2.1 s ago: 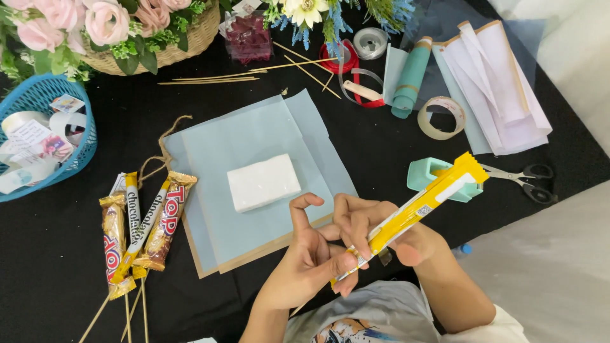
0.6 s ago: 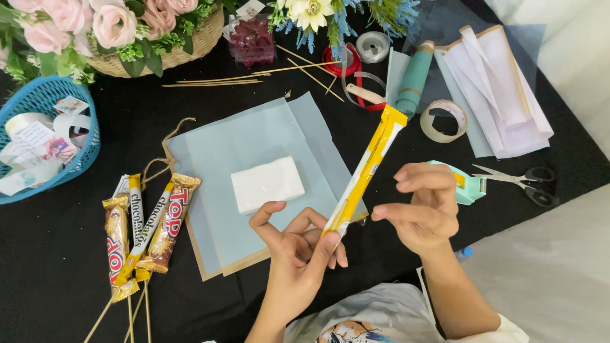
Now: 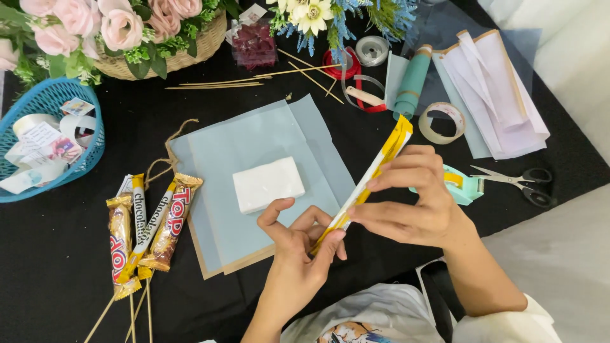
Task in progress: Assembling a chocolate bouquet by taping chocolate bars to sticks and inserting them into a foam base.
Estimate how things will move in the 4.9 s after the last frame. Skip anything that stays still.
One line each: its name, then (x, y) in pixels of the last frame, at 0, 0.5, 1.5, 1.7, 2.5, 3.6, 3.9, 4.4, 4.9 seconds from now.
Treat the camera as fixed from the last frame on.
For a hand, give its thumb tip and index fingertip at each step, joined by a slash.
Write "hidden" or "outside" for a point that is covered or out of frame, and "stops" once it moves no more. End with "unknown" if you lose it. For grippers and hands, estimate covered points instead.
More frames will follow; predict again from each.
yellow and white Chocolatos bar on a stick: (368, 181) (375, 178) (325, 150) (311, 147) (298, 152) (322, 159) (326, 159) (364, 156) (375, 148)
left hand: (339, 233)/(308, 212) (345, 227)/(314, 211) (323, 215)/(327, 208) (313, 213)/(316, 203) (300, 224)/(293, 216) (324, 226)/(316, 213) (329, 228)/(320, 214) (353, 228)/(348, 213) (362, 216)/(357, 206)
right hand: (350, 211)/(351, 208) (396, 210)/(422, 158) (382, 202)/(405, 156) (467, 176)/(475, 167) (472, 183)/(474, 189) (514, 191)/(512, 199) (501, 192)/(498, 201) (495, 196)/(492, 204) (383, 221)/(378, 222)

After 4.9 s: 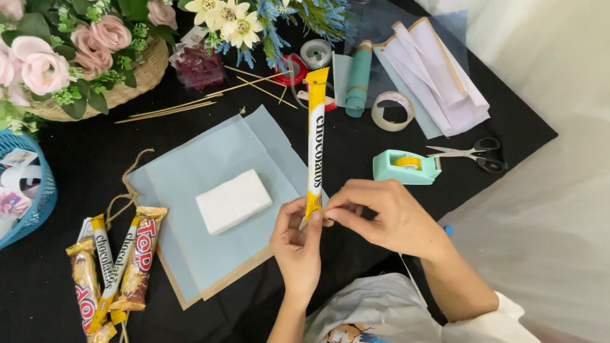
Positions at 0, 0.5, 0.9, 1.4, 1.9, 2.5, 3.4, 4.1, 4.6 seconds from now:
yellow and white Chocolatos bar on a stick: (316, 145) (309, 139) (316, 142) (309, 147) (306, 140) (290, 142) (301, 147) (294, 175) (409, 224)
left hand: (318, 212)/(313, 203) (307, 209)/(301, 199) (305, 210)/(303, 202) (297, 214)/(296, 207) (292, 211)/(287, 204) (287, 220)/(281, 210) (286, 227)/(281, 214) (286, 230)/(259, 221) (305, 233)/(248, 242)
right hand: (333, 214)/(330, 215) (305, 211)/(313, 208) (304, 208)/(312, 203) (297, 214)/(308, 203) (298, 224)/(300, 220) (290, 219)/(294, 219) (276, 222)/(293, 210) (304, 233)/(308, 217) (320, 239)/(314, 229)

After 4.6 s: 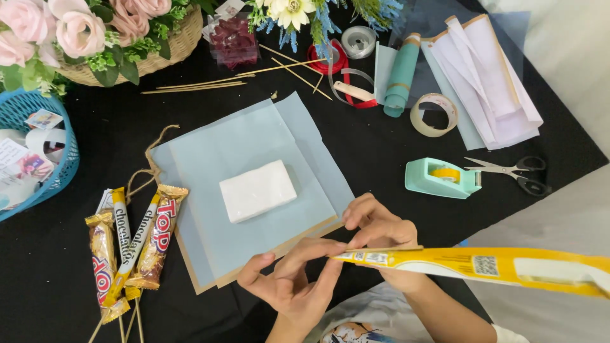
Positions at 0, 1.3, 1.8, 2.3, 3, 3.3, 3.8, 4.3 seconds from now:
yellow and white Chocolatos bar on a stick: (467, 264) (427, 195) (395, 168) (212, 169) (298, 153) (391, 80) (393, 20) (462, 44)
white foam block: (258, 191) (258, 191) (258, 191) (258, 191) (258, 191) (262, 184) (246, 187) (261, 164)
left hand: (341, 251)/(284, 259) (335, 245)/(291, 282) (328, 226)/(307, 241) (270, 224)/(259, 197) (259, 263)/(217, 224) (266, 218)/(246, 165) (286, 214)/(199, 177) (280, 173)/(248, 154)
right hand: (359, 261)/(351, 247) (333, 236)/(343, 215) (325, 213)/(333, 185) (304, 249)/(284, 243) (324, 244)/(311, 239) (367, 205)/(355, 198) (354, 171)/(347, 150) (348, 132)/(343, 123)

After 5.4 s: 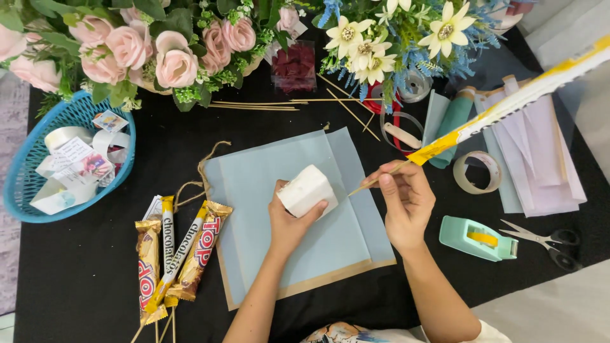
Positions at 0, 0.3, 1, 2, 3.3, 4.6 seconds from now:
yellow and white Chocolatos bar on a stick: (505, 108) (391, 81) (450, 76) (510, 132) (450, 87) (442, 87)
white foam block: (307, 191) (298, 195) (286, 185) (321, 205) stops
left hand: (325, 205)/(299, 192) (318, 204)/(288, 200) (267, 183)/(289, 163) (329, 217)/(315, 190) stops
right hand: (387, 173)/(381, 168) (355, 184)/(348, 179) (380, 173)/(374, 167) (380, 178)/(378, 176) (355, 169)/(352, 169) (353, 171)/(351, 171)

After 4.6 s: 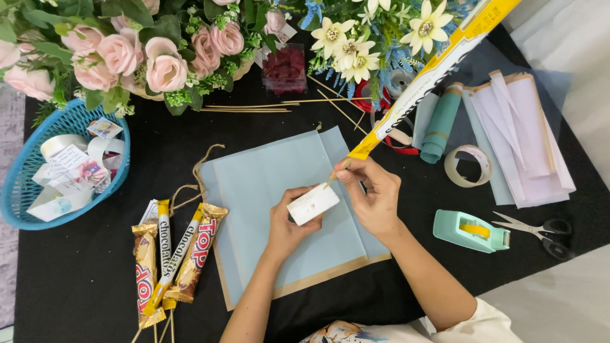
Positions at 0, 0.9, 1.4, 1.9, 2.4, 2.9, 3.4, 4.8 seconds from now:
yellow and white Chocolatos bar on a stick: (421, 84) (422, 97) (403, 110) (399, 115) (405, 120) (386, 133) (389, 140) (370, 142)
right hand: (340, 169)/(339, 170) (331, 177)/(332, 178) (326, 180)/(326, 184) (324, 191)/(326, 164) (331, 179)/(331, 175) (325, 185)/(326, 184) (325, 183)/(324, 182) (318, 188)/(329, 187)

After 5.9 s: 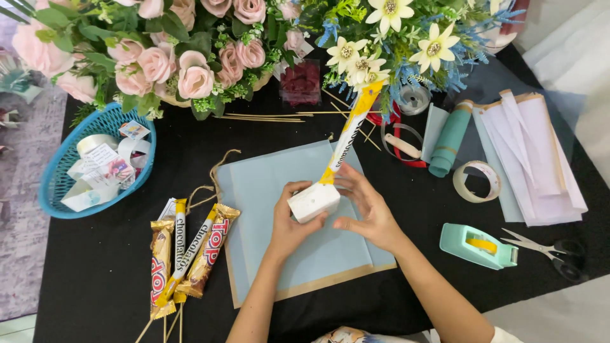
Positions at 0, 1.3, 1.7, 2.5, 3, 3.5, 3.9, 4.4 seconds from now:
yellow and white Chocolatos bar on a stick: (350, 131) (351, 162) stops
white foam block: (314, 202) (305, 211) stops
yellow and white Chocolatos bar on a stick: (191, 253) (182, 259) (86, 255) (69, 266) (106, 188) (113, 186) (113, 180) (117, 182)
left hand: (326, 214)/(308, 186) (147, 319)/(148, 310) (133, 333)/(130, 317) (219, 240)/(223, 228) (235, 202)/(243, 195) (238, 200)/(246, 193) (240, 200)/(246, 193) (244, 200)/(251, 195)
right hand: (328, 223)/(343, 164) (336, 272)/(352, 210) (302, 318)/(296, 290) (313, 246)/(325, 231) (297, 231)/(316, 180) (303, 224)/(311, 187) (303, 225)/(310, 190) (304, 223)/(309, 194)

